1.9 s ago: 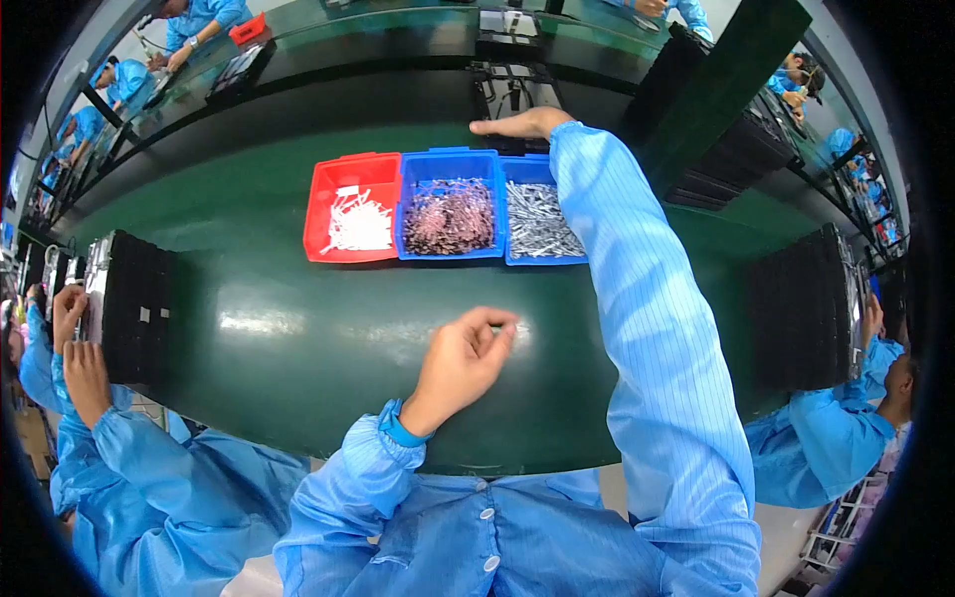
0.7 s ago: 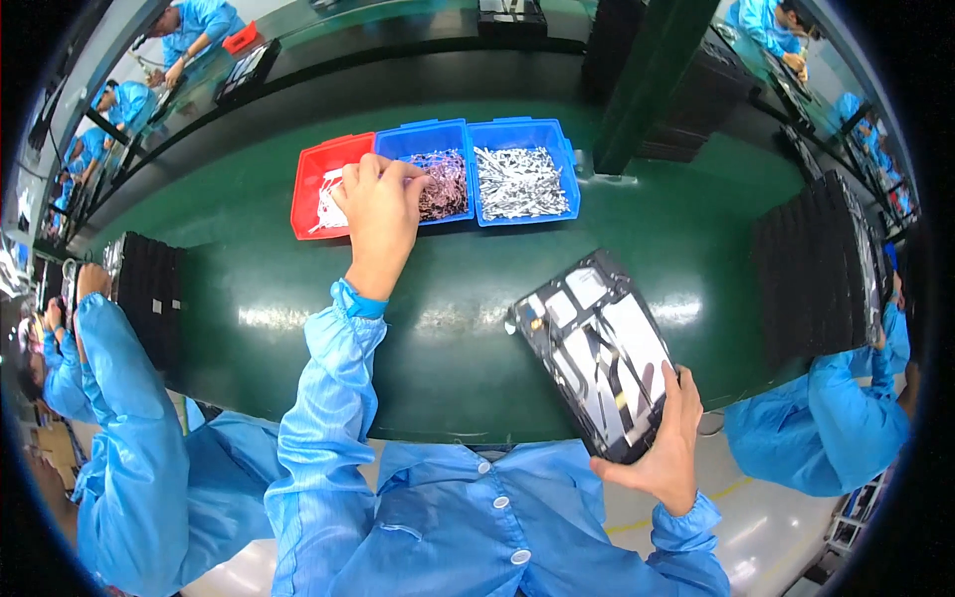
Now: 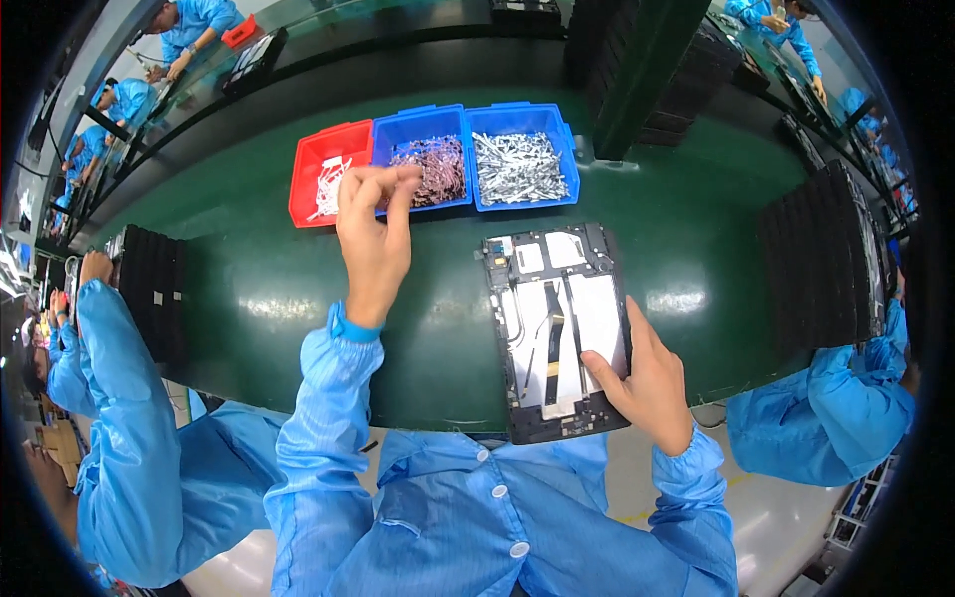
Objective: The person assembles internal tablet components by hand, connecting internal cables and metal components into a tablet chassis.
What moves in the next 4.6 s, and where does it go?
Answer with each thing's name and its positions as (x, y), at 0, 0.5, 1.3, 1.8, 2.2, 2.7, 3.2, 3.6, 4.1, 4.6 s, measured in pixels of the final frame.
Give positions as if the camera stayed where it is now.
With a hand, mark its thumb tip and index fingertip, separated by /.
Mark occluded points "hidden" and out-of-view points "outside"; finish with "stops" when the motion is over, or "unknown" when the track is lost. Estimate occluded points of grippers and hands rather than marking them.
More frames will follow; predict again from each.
open tablet chassis on black foam pad: (557, 331) (551, 339) (538, 371) stops
tiny black part with pink tab: (418, 176) (488, 287) (483, 343) (487, 327) (484, 327) (482, 328) (479, 326) (480, 327) hidden hidden
left hand: (413, 182)/(412, 178) (484, 295)/(489, 284) (474, 345)/(474, 335) (471, 340)/(468, 297) (468, 331)/(467, 325) (470, 327)/(467, 329) (465, 328)/(459, 331) (465, 330)/(460, 331) (472, 328)/(464, 322) (481, 322)/(466, 317)
right hand: (590, 359)/(637, 298) (581, 270)/(607, 229) (492, 360)/(492, 344) (503, 342)/(504, 332) (499, 338)/(497, 328) (498, 342)/(496, 332) (496, 344)/(492, 333) (496, 346)/(492, 337) (508, 338)/(513, 330) (528, 172)/(527, 164)

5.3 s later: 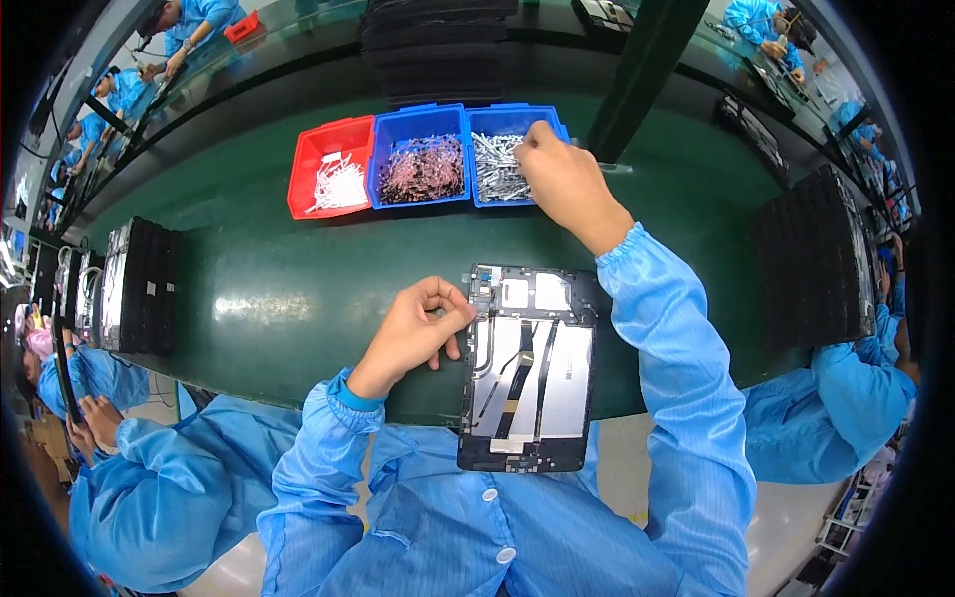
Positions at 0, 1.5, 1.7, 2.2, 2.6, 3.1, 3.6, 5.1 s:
open tablet chassis on black foam pad: (528, 366) (526, 368) (526, 368) (526, 368) (521, 392) (484, 274) (478, 271) (505, 287)
thin silver metal strip: hidden (495, 310) (499, 307) (569, 326) (563, 322) (536, 362) (517, 358) (549, 364)
left hand: (472, 311)/(462, 308) (479, 298)/(491, 309) (472, 285)/(483, 294) (418, 274)/(398, 244) (506, 365)/(507, 351) (489, 331)/(473, 278) (489, 336)/(476, 288) (506, 344)/(495, 310)
right hand: (531, 165)/(530, 158) (512, 320)/(512, 314) (519, 317)/(523, 312) (574, 313)/(576, 312) (571, 316)/(574, 319) (546, 362)/(556, 356) (523, 360)/(530, 356) (551, 337)/(559, 315)

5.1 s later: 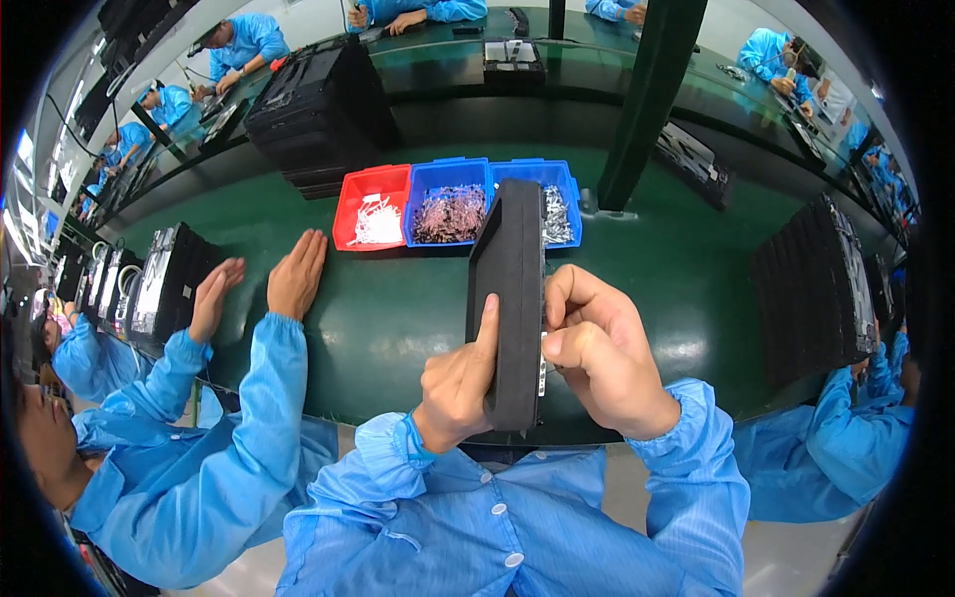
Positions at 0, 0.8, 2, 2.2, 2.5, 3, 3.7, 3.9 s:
open tablet chassis on black foam pad: (512, 303) (579, 348) (703, 317) stops
open tablet chassis on black foam pad: (691, 161) (691, 161) (628, 123) (618, 120) (640, 133) (672, 347) (529, 373) (529, 373)
left hand: (515, 362)/(506, 329) (549, 342)/(554, 312) (450, 238)/(444, 233) (441, 230)/(438, 218) (459, 230)/(456, 221) (458, 220)/(450, 217) stops
right hand: (545, 341)/(552, 324) (652, 364)/(653, 326) (658, 159)/(670, 174) (663, 139)/(665, 153) (694, 144)/(696, 154) (737, 429)/(741, 412) (527, 517)/(507, 511) (575, 413)/(569, 395)

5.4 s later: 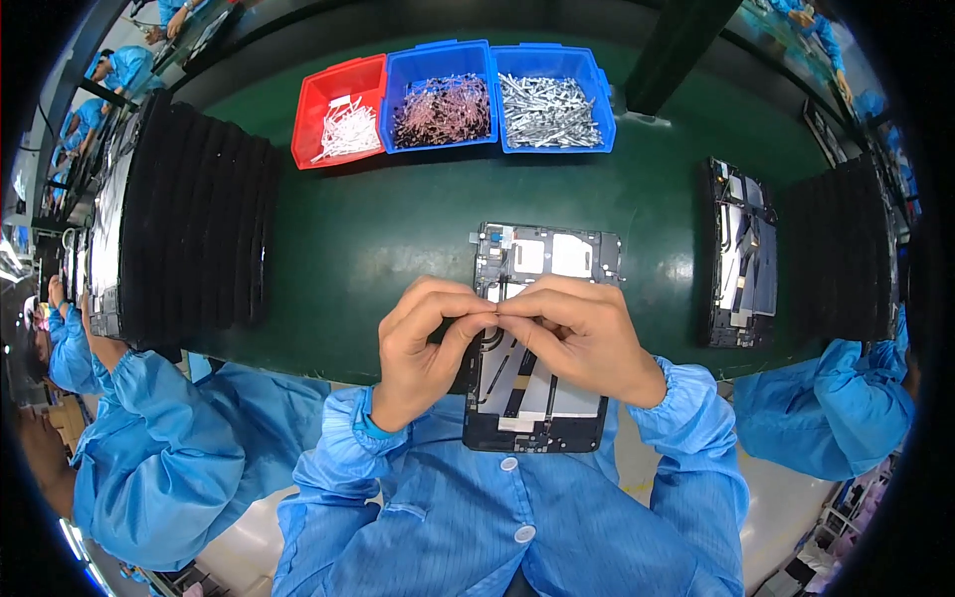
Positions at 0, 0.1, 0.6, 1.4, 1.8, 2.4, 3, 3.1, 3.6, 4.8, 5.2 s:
tiny black part with pink tab: (497, 313) (493, 310) (490, 283) (486, 286) (484, 287) (482, 287) hidden hidden hidden hidden hidden
left hand: (489, 315)/(484, 304) (485, 314)/(479, 302) (465, 286)/(465, 276) (469, 289)/(463, 288) (466, 292)/(462, 290) (462, 291)/(460, 290) (472, 286)/(464, 280) (476, 284)/(465, 277) (471, 272)/(454, 276) (510, 281)/(506, 280) (495, 267)/(499, 270)
right hand: (509, 330)/(505, 311) (509, 326)/(505, 309) (505, 299)/(503, 288) (498, 300)/(503, 295) (499, 302)/(498, 293) (496, 301)/(495, 292) (514, 297)/(522, 292) (514, 294)/(522, 288) (537, 128)/(535, 120) (521, 263)/(518, 258) (524, 284)/(525, 277)

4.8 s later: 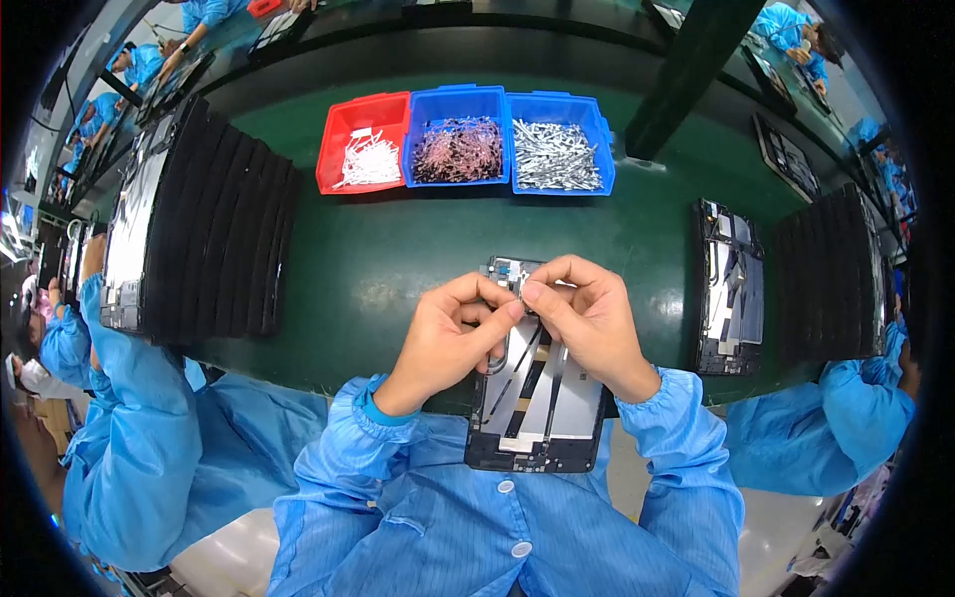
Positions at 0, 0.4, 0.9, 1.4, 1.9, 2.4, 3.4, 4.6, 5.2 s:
open tablet chassis on black foam pad: (537, 369) (537, 369) (537, 369) (530, 381) (481, 258) (483, 250) (490, 256) (514, 256) (692, 296)
thin silver metal strip: (521, 296) (515, 302) (582, 321) (576, 317) (560, 335) (535, 336) (538, 343) (554, 324) hidden
left hand: (518, 309)/(514, 308) (505, 296)/(507, 298) (373, 176)/(362, 174) (515, 355)/(519, 341) (477, 322)/(469, 291) (490, 313)/(471, 265) (493, 314)/(471, 261) (512, 327)/(489, 256) (582, 363)/(561, 284)
right hand: (529, 292)/(526, 288) (530, 312)/(531, 306) (592, 312)/(593, 310) (581, 315)/(584, 314) (588, 336)/(587, 322) (546, 331)/(549, 330) (546, 339)/(557, 344) (557, 377)/(571, 261) (740, 325)/(739, 295)

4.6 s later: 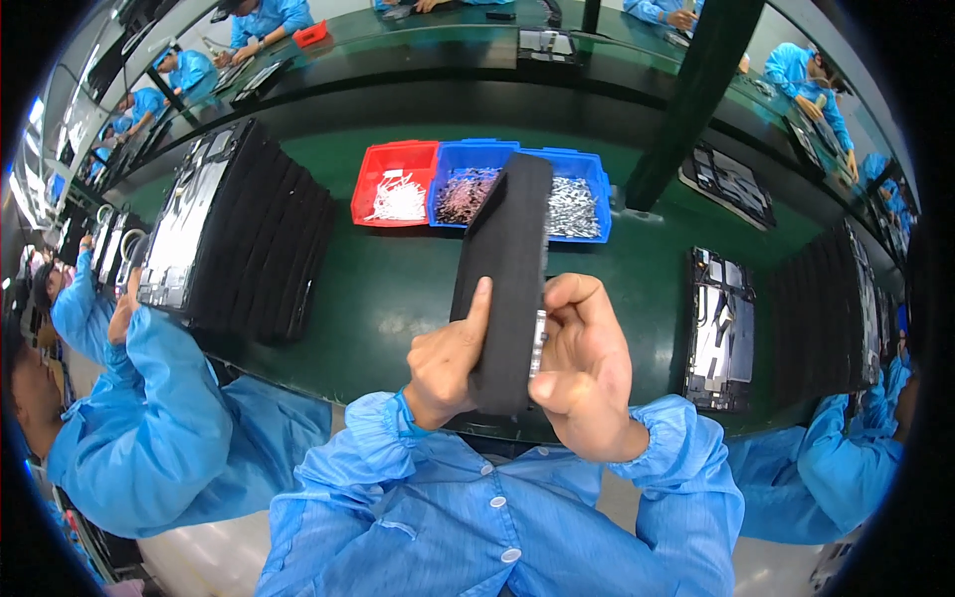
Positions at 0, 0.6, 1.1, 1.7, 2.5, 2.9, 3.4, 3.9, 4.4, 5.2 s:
open tablet chassis on black foam pad: (504, 284) (670, 328) (727, 324) (712, 307) stops
open tablet chassis on black foam pad: (728, 185) (728, 185) (728, 185) (701, 170) (653, 122) (734, 144) (685, 349) (542, 364) (533, 372) (534, 383)
tiny black part with pink tab: hidden hidden hidden hidden hidden hidden hidden (468, 261) (505, 352) (500, 363)
left hand: (506, 351)/(487, 287) (567, 386)/(553, 318) (664, 431)/(666, 356) (685, 415)/(682, 339) (557, 358)/(562, 337) (475, 229)/(471, 221) (475, 192)/(470, 187) (458, 270)/(460, 263) (500, 361)/(503, 350) (485, 369)/(490, 354)
right hand: (532, 378)/(547, 286) (722, 356)/(723, 330) (762, 345)/(756, 340) (714, 211)/(745, 178) (695, 149)/(697, 163) (766, 147)/(765, 165) (767, 422)/(766, 410) (541, 491)/(524, 488) (578, 333)/(598, 302) (515, 373)/(511, 360)

